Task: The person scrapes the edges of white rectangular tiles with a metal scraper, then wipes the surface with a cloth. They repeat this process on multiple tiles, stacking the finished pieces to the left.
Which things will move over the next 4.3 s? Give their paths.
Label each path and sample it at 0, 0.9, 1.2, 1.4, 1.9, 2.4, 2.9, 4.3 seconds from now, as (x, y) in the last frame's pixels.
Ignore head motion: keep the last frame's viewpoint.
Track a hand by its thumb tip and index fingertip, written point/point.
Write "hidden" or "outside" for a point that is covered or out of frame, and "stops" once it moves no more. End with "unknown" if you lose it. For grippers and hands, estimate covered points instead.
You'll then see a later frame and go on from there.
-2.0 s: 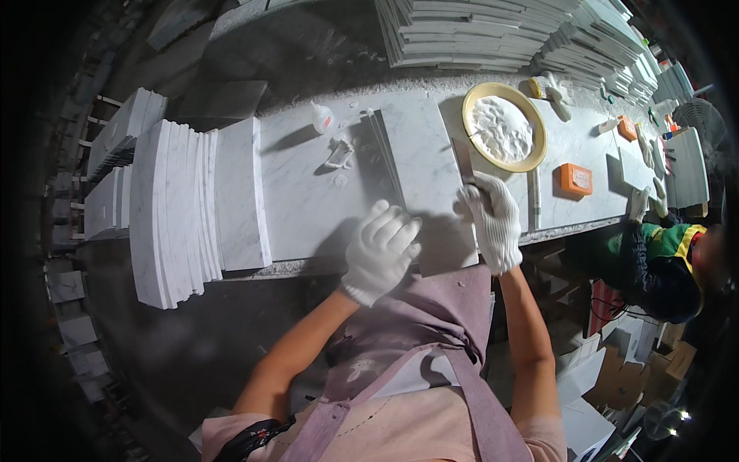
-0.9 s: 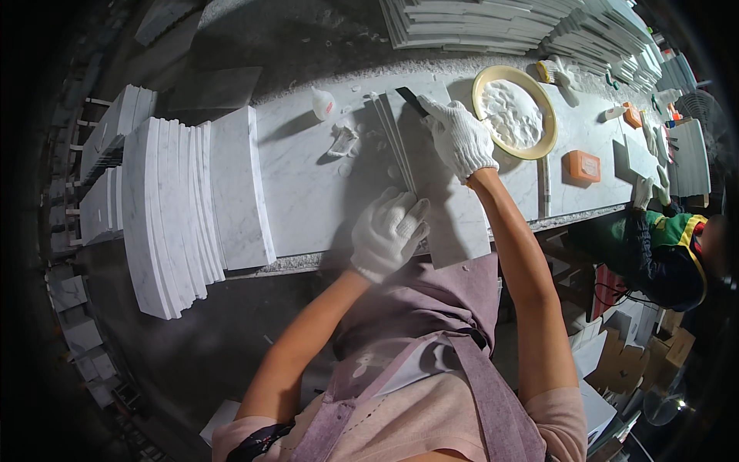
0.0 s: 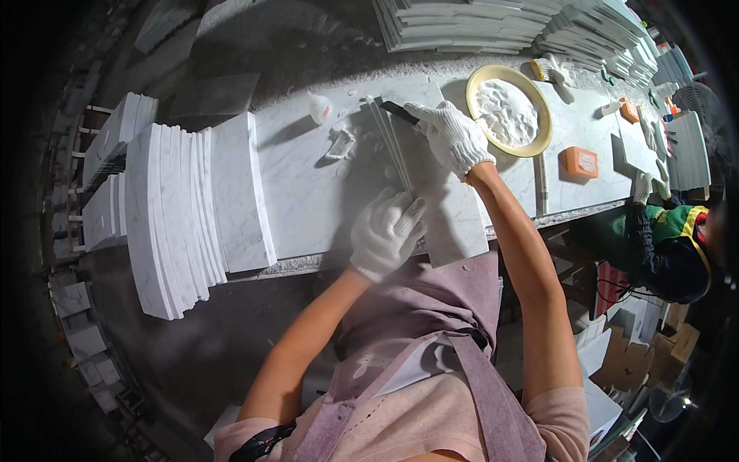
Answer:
metal scraper blade: (401, 113) (493, 249) (497, 247) (486, 252) (499, 256) (492, 258) (523, 292) (510, 289)
small grey wiping cloth: (341, 144) (335, 143) (355, 131) (409, 103) (413, 110) (407, 95) (356, 147) (350, 153)
left hand: (419, 224)/(422, 198) (334, 158)/(330, 148) (346, 144)/(347, 133) (392, 124)/(396, 115) (401, 124)/(396, 127) (397, 105)/(395, 109) (349, 163)/(352, 147) (436, 238)/(437, 210)
right hand: (431, 124)/(410, 108) (495, 268)/(483, 261) (499, 270)/(489, 261) (489, 270)/(480, 263) (499, 271)/(489, 266) (500, 274)/(490, 267) (512, 299)/(503, 295) (496, 306)/(493, 299)

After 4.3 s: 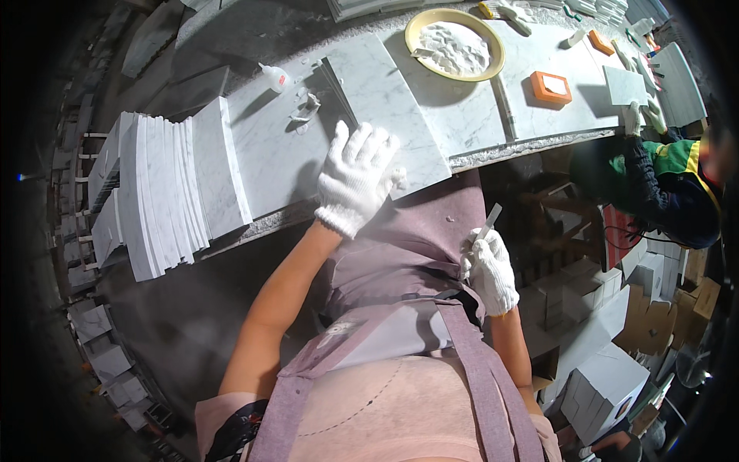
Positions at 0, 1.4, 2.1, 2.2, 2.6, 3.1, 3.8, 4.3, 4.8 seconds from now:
metal scraper blade: (490, 222) (451, 203) (455, 203) (454, 201) (458, 201) (460, 202) (466, 204) (491, 201) (508, 175)
small grey wiping cloth: (305, 110) (305, 110) (332, 104) (381, 127) (397, 145) (395, 155) (393, 160) (435, 131) (312, 100)
left hand: (397, 173)/(392, 145) (390, 180)/(395, 155) (317, 130)/(321, 117) (354, 151)/(364, 139) (380, 144)/(379, 139) (359, 156)/(374, 156) (365, 168)/(379, 161) (418, 136)/(425, 131) (321, 121)/(318, 110)
right hand: (477, 241)/(473, 236) (462, 217)/(458, 212) (465, 215)/(462, 212) (462, 215)/(460, 211) (467, 214)/(465, 210) (469, 215)/(466, 211) (473, 219)/(469, 212) (494, 215)/(487, 211) (507, 198)/(499, 193)

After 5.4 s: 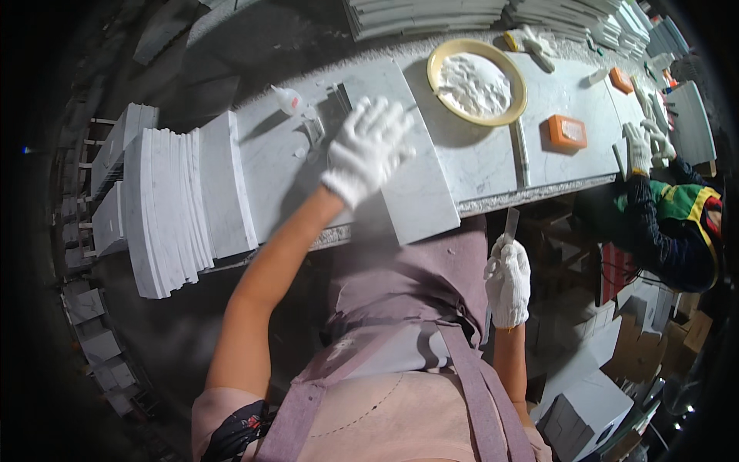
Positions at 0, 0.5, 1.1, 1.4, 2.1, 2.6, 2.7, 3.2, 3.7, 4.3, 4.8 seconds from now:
metal scraper blade: (510, 225) (531, 228) (443, 224) (439, 224) (440, 224) (441, 223) (445, 225) (426, 218) (410, 242) (441, 242) (424, 246)
white rectangular marble tile: (402, 150) (402, 150) (402, 150) (402, 150) (402, 150) (402, 150) (402, 150) (399, 148) (387, 154) (261, 199) (229, 190)
left hand: (402, 147)/(401, 114) (435, 294)/(458, 253) (388, 249)/(387, 238) (393, 233)/(375, 211) (410, 225)/(406, 196) (421, 207)/(423, 177) (418, 209)/(421, 179) (381, 216)/(367, 206) (387, 199)/(372, 218) (249, 255)/(258, 256) (224, 227)/(230, 226)
right hand: (506, 249)/(499, 241) (522, 249)/(516, 242) (458, 240)/(453, 227) (454, 238)/(452, 221) (457, 238)/(453, 224) (457, 240)/(457, 220) (457, 240)/(455, 224) (445, 232)/(444, 219) (430, 252)/(425, 240) (455, 255)/(449, 241) (436, 259)/(433, 247)

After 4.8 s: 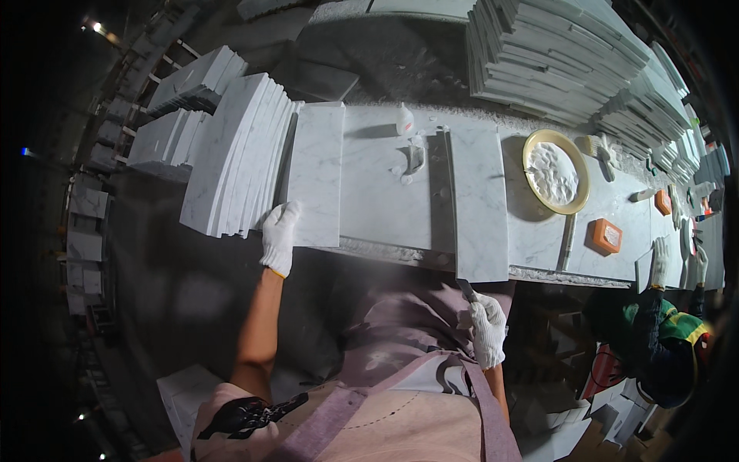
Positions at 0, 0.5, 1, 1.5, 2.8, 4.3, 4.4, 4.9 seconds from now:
metal scraper blade: (466, 291) (466, 287) (476, 291) (473, 293) (541, 303) (556, 260) (562, 257) (562, 201)
white rectangular marble tile: (315, 171) (317, 174) (316, 166) (309, 156) (320, 156) stops
short steel spatula blade: (532, 171) (532, 171) (532, 171) (532, 171) (532, 171) (531, 148) stops
left hand: (293, 202)/(296, 203) (293, 213)/(275, 205) (340, 194)/(338, 169) (323, 175)/(324, 153) (471, 346)/(491, 324) (531, 131)/(527, 126) (531, 128)/(528, 117) (479, 228)/(487, 214)
right hand: (473, 305)/(472, 295) (475, 298)/(470, 294) (484, 303)/(481, 294) (480, 307)/(479, 296) (531, 317)/(526, 311) (560, 281)/(557, 269) (567, 278)/(567, 267) (566, 218)/(571, 207)

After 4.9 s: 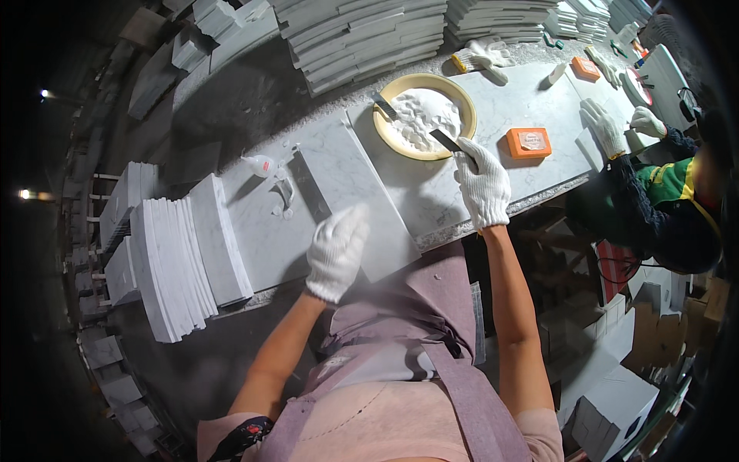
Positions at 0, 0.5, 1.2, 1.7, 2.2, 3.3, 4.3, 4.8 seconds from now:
metal scraper blade: (447, 142) (444, 144) (443, 143) (433, 146) (365, 169) (392, 200) (435, 230) (398, 227)
small white glue bottle with red label: (261, 166) (261, 166) (261, 166) (261, 166) (261, 166) (264, 163) (279, 142) (320, 220)
left hand: (363, 224)/(362, 207) (351, 251)/(350, 234) (356, 251)/(355, 236) (344, 245)/(342, 236) (345, 245)/(345, 233) (275, 162)/(259, 164) (291, 143)/(290, 142) (331, 226)/(328, 208)
right hand: (461, 156)/(463, 141) (454, 151)/(455, 141) (453, 154)/(454, 144) (445, 157)/(444, 148) (378, 179)/(380, 164) (394, 221)/(385, 215) (433, 243)/(429, 228) (414, 241)/(414, 231)

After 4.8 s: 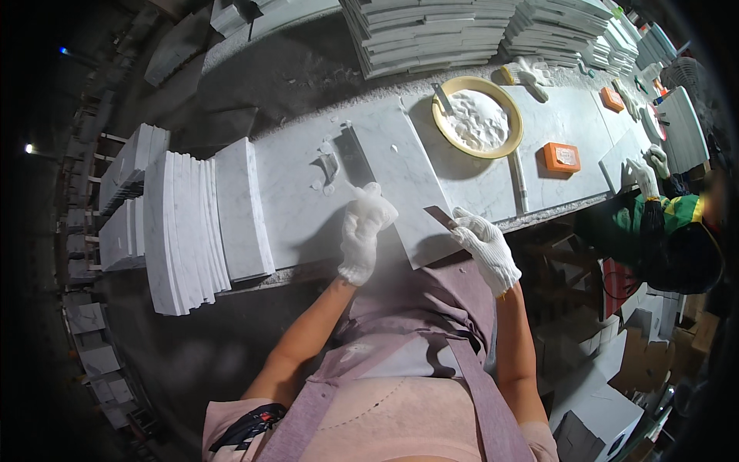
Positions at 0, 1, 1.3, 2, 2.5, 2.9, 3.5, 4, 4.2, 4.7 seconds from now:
metal scraper blade: (441, 217) (487, 204) (446, 192) (402, 160) (396, 149) (403, 163) (401, 163) (403, 162) (407, 162) (405, 186)
small white glue bottle with red label: (367, 200) (345, 184) (352, 188) (353, 186) (353, 185) (353, 186) (351, 185) (352, 184) (345, 183) (345, 157)
left hand: (374, 208)/(370, 190) (361, 189)/(347, 178) (364, 189)/(344, 174) (366, 189)/(346, 174) (366, 189)/(347, 174) (367, 189)/(346, 173) (366, 190)/(345, 174) (364, 188)/(344, 175) (358, 187)/(339, 172) (347, 168)/(340, 146)
right hand: (456, 232)/(454, 224) (480, 221)/(474, 217) (456, 209)/(453, 182) (416, 177)/(407, 158) (409, 165)/(403, 146) (418, 182)/(409, 163) (415, 181)/(407, 161) (411, 183)/(405, 166) (416, 189)/(410, 168) (415, 215)/(414, 191)

